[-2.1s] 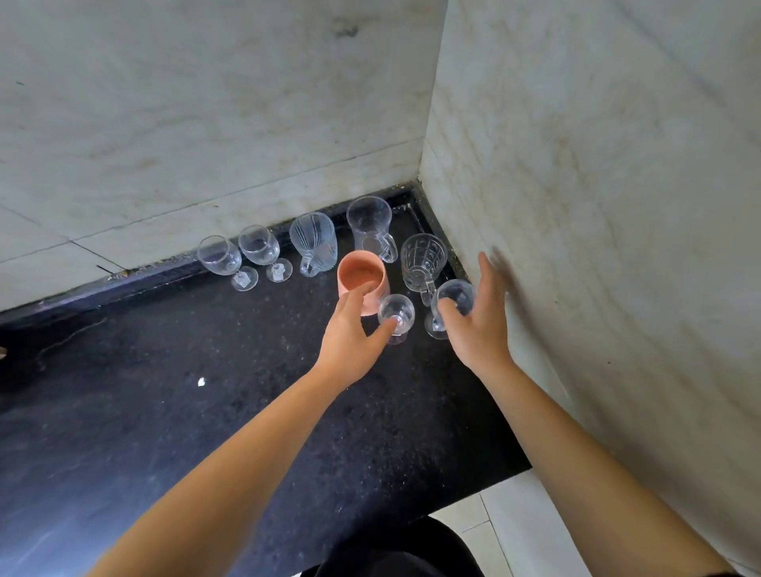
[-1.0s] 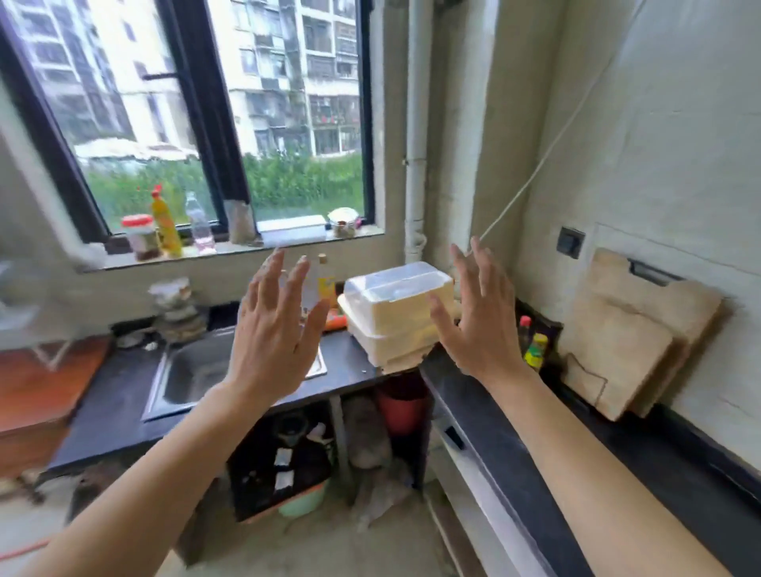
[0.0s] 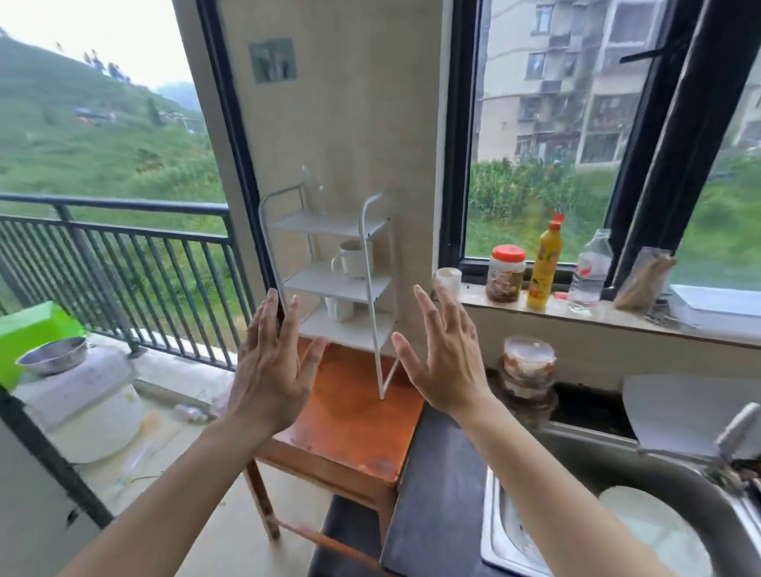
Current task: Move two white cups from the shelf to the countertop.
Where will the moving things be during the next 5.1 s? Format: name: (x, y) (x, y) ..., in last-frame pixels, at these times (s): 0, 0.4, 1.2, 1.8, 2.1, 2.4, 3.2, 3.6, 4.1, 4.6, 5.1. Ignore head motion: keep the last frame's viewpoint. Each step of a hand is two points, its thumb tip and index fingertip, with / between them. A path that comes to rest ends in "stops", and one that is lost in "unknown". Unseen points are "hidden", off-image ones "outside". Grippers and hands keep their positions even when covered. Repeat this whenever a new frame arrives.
white mug with printed pattern: (353, 258) (353, 258) (353, 258) (347, 264) (345, 264) (343, 263) (357, 338) (445, 416) hidden hidden hidden
plain white mug: (339, 308) (339, 308) (339, 308) (339, 308) (330, 309) (333, 313) (319, 337) (406, 375) outside hidden hidden
left hand: (319, 338)/(295, 297) (287, 291)/(271, 271) (304, 302)/(304, 283) (330, 323)/(323, 311) (338, 310)/(342, 306) (329, 309)/(334, 316) (310, 350)/(308, 367) (391, 389)/(391, 415) outside unknown
right hand: (397, 335)/(419, 289) (344, 287)/(360, 259) (326, 273)/(331, 266) (349, 274)/(347, 279) (347, 277)/(347, 281) (346, 277)/(343, 282) (360, 359)/(342, 378) (446, 448)/(416, 466) unknown

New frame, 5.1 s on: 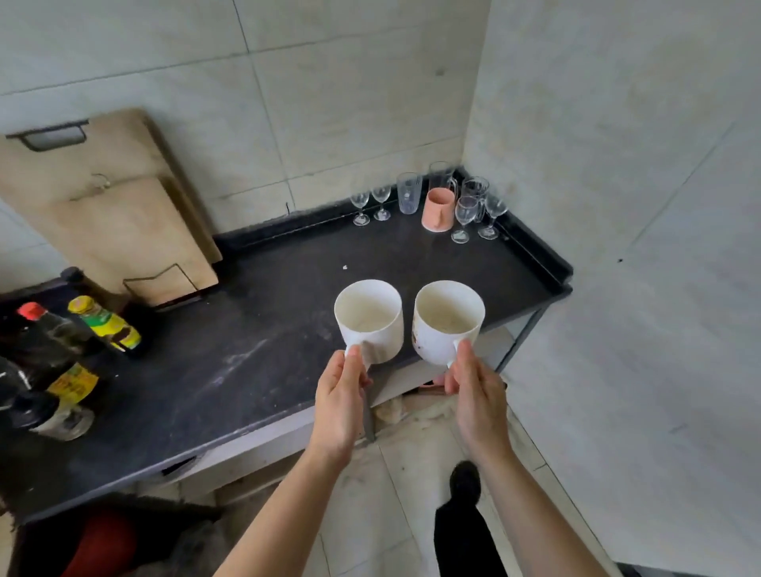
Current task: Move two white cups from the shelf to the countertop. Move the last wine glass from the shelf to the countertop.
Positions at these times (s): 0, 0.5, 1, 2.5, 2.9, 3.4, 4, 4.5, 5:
white mug with printed pattern: (447, 321) (433, 213) (409, 211) (405, 219) stops
plain white mug: (370, 320) (390, 223) (376, 227) (372, 222) stops
left hand: (353, 345)/(359, 379) (387, 233)/(396, 250) (376, 235)/(381, 241) (219, 138)/(160, 118) outside unknown
right hand: (467, 342)/(459, 390) (445, 224)/(446, 244) (418, 216)/(418, 228) (269, 120)/(262, 81) (10, 438)/outside unknown

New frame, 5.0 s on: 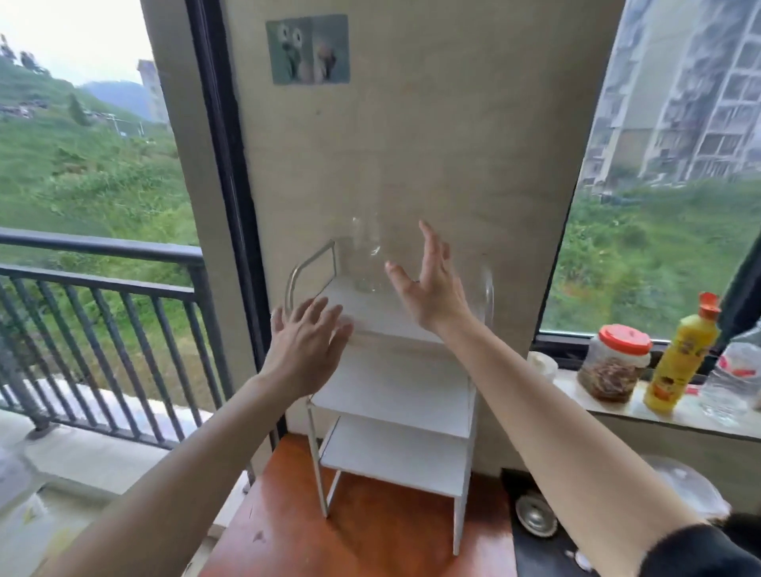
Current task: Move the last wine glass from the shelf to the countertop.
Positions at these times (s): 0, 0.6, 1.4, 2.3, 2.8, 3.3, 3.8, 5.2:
tall clear wine glass: (369, 252) (373, 249) (498, 409) hidden hidden hidden hidden hidden
left hand: (347, 323)/(340, 305) (335, 326)/(340, 310) (390, 411)/(386, 376) unknown
right hand: (389, 261)/(423, 220) (359, 234)/(389, 220) (488, 399)/(511, 360) unknown

